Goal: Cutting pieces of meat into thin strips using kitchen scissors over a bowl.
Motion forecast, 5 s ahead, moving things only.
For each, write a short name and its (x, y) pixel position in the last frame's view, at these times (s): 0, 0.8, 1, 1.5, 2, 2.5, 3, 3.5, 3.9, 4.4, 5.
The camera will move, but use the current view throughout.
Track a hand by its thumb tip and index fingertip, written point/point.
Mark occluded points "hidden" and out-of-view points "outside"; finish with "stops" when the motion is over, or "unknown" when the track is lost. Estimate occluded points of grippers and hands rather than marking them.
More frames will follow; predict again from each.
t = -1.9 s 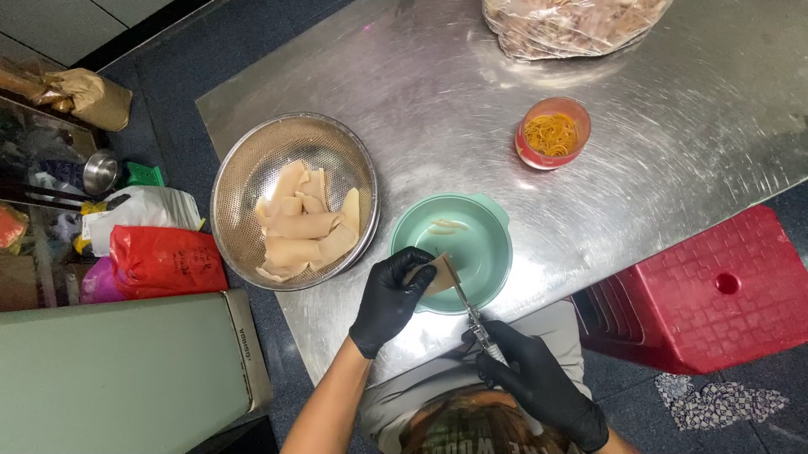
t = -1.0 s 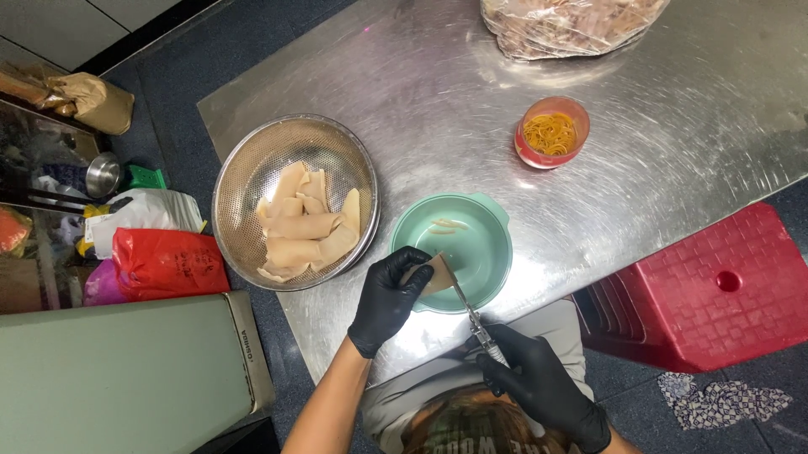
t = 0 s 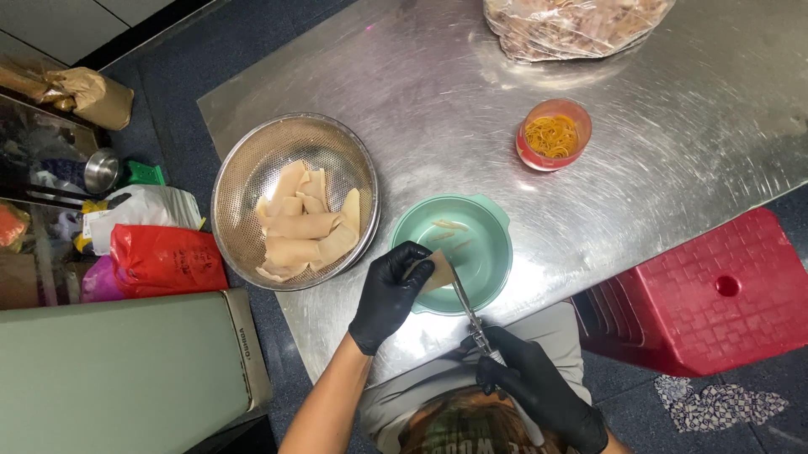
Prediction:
left hand: (431, 264)/(433, 268) (432, 267)/(433, 273) (438, 273)/(438, 275) (433, 273)/(432, 278) (433, 268)/(435, 271) (434, 270)/(434, 272) (444, 278)/(443, 282) (433, 263)/(433, 267) (438, 270)/(437, 271) (438, 269)/(438, 272) (441, 278)/(438, 281)
right hand: (479, 358)/(460, 332) (480, 359)/(472, 319) (480, 360)/(472, 317) (480, 349)/(472, 316) (481, 359)/(465, 332) (482, 359)/(473, 316) (485, 356)/(474, 311) (480, 359)/(467, 320) (483, 355)/(472, 319) (483, 361)/(474, 318) (481, 353)/(474, 312)

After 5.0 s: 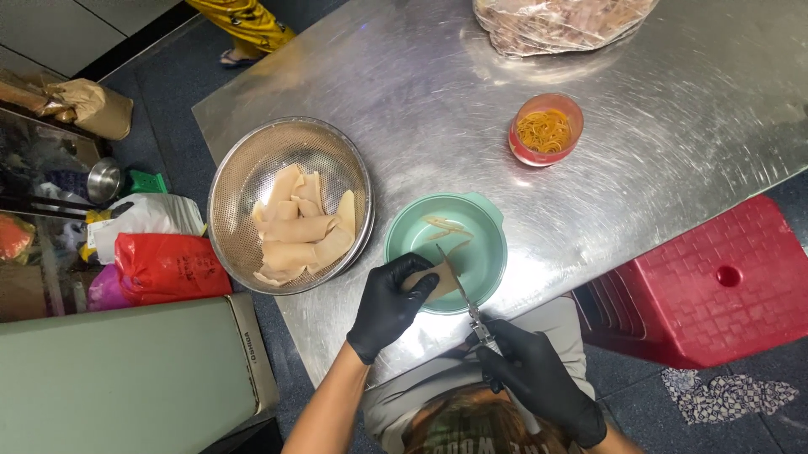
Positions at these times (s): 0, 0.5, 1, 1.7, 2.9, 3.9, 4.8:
right hand: (478, 351)/(471, 310) (480, 356)/(469, 317) (481, 358)/(471, 317) (482, 360)/(473, 318) (485, 356)/(465, 326) (487, 357)/(475, 321) (489, 355)/(475, 317)

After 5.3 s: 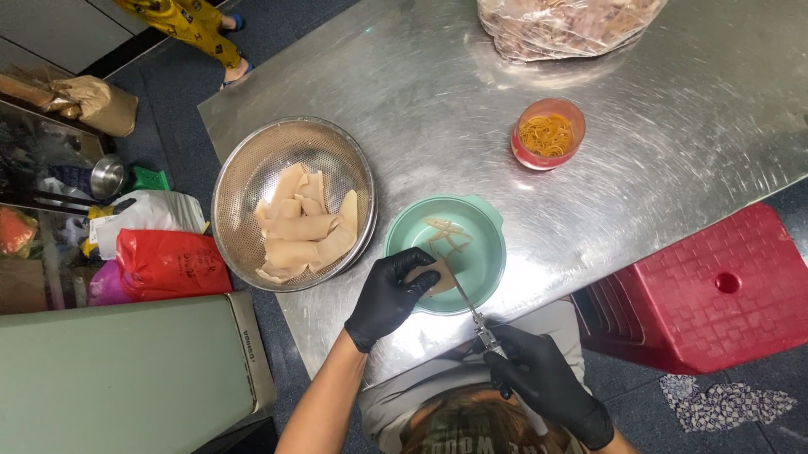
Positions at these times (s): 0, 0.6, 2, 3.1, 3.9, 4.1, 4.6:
right hand: (486, 358)/(476, 318) (486, 354)/(477, 312) (484, 357)/(475, 316) (488, 354)/(473, 312) (496, 350)/(474, 325) (487, 355)/(467, 336) (489, 353)/(469, 328)

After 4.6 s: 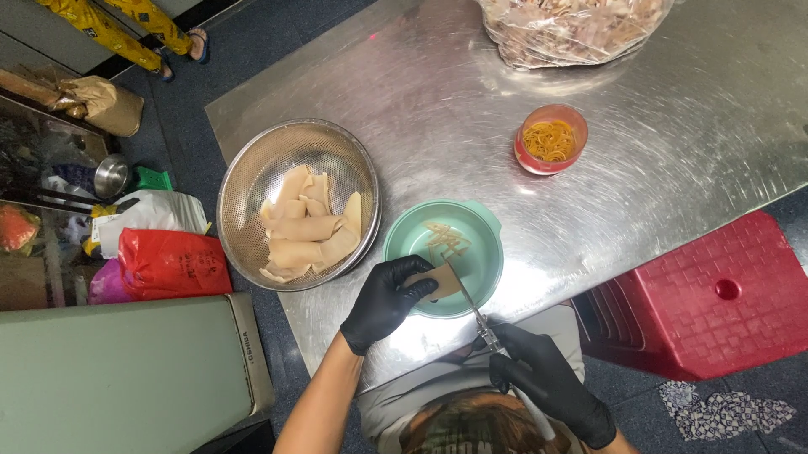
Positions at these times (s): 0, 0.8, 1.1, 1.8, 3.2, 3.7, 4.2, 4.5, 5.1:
left hand: (439, 283)/(440, 281) (433, 279)/(433, 278) (440, 281)/(442, 281) (439, 282)/(441, 284) (427, 266)/(428, 263) (439, 277)/(439, 277) (435, 275)/(436, 270) (435, 276)/(435, 272) (439, 281)/(437, 281)
right hand: (491, 354)/(472, 330) (498, 355)/(474, 336) (489, 356)/(466, 339) (492, 358)/(477, 329) (490, 359)/(463, 355) (490, 352)/(472, 331) (489, 353)/(471, 323) (489, 355)/(470, 333) (488, 351)/(472, 348)

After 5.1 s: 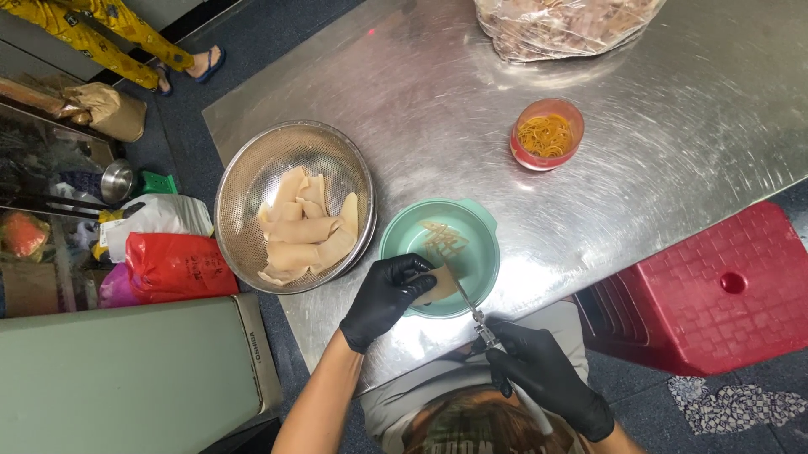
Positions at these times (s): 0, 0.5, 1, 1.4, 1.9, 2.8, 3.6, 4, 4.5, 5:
metal kitchen scissors: (485, 332) (477, 337) (478, 335) (481, 335) (483, 335) (480, 334) (483, 334) (493, 328) (515, 284) (472, 254)
pale flat piece of meat skin: (438, 285) (433, 280) (433, 282) (435, 282) (437, 287) (434, 284) (434, 282) (413, 267) (440, 306) (417, 280)
left hand: (435, 280)/(434, 280) (431, 275)/(430, 278) (431, 278)/(430, 281) (434, 278)/(430, 283) (437, 282)/(432, 286) (433, 280)/(431, 282) (432, 278)/(425, 285) (407, 267)/(404, 256) (426, 316)/(426, 310) (405, 302)/(362, 268)
right hand: (485, 350)/(469, 347) (479, 358)/(462, 351) (481, 359)/(461, 337) (484, 356)/(465, 328) (486, 354)/(486, 368) (482, 354)/(463, 324) (485, 353)/(468, 335) (496, 353)/(473, 320) (474, 321)/(475, 290) (438, 280)/(436, 247)

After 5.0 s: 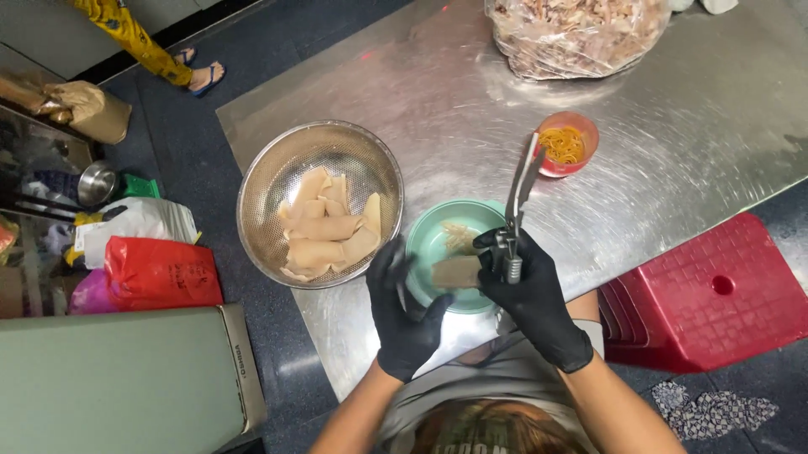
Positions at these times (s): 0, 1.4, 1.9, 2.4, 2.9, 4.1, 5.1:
metal kitchen scissors: (513, 246) (497, 325) (501, 327) (494, 329) (498, 326) stops
pale flat piece of meat skin: (457, 271) (440, 274) (447, 280) (438, 274) (439, 273) (447, 281) (454, 276)
left hand: (452, 289)/(413, 255) (456, 263)/(455, 262) (463, 274)/(463, 278) (453, 265)/(454, 264) (456, 263)/(458, 266) (462, 272)/(464, 278) (453, 270)/(461, 280)
right hand: (478, 271)/(477, 239) (482, 341)/(480, 336) (488, 338)/(491, 346) (481, 344)/(480, 345) (486, 340)/(482, 336) (485, 337)/(485, 343) (489, 344)/(489, 348)

